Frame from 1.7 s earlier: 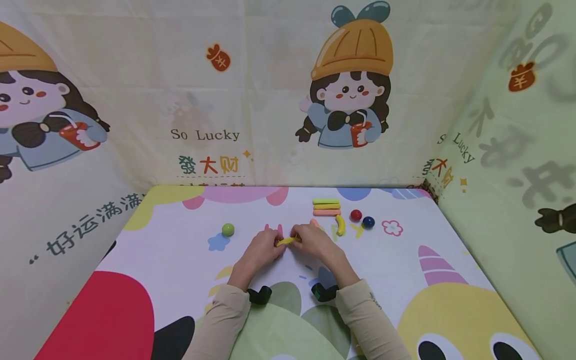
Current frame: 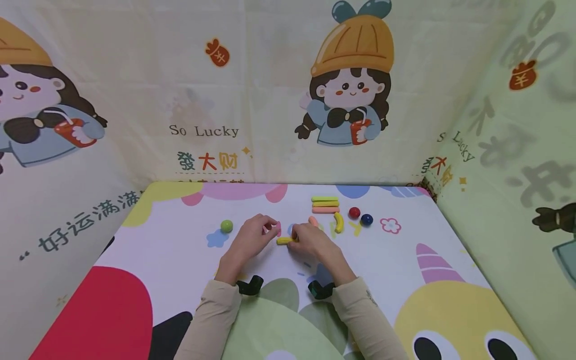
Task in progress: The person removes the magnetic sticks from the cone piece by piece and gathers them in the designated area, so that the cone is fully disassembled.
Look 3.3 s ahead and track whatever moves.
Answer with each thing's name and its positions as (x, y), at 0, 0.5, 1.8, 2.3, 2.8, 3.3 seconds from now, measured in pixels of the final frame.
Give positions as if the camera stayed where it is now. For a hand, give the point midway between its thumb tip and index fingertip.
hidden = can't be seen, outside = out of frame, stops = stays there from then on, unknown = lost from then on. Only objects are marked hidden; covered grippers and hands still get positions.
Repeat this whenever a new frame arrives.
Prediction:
yellow magnetic stick: (285, 240) (284, 240) (300, 223) (311, 220) (321, 218) (327, 216)
red magnetic ball: hidden (233, 267) (236, 242) (241, 237) stops
left hand: (277, 230) (250, 244) (240, 245) (244, 239) (240, 235) (240, 234)
right hand: (290, 244) (289, 240) (300, 228) (311, 223) (321, 222) (325, 217)

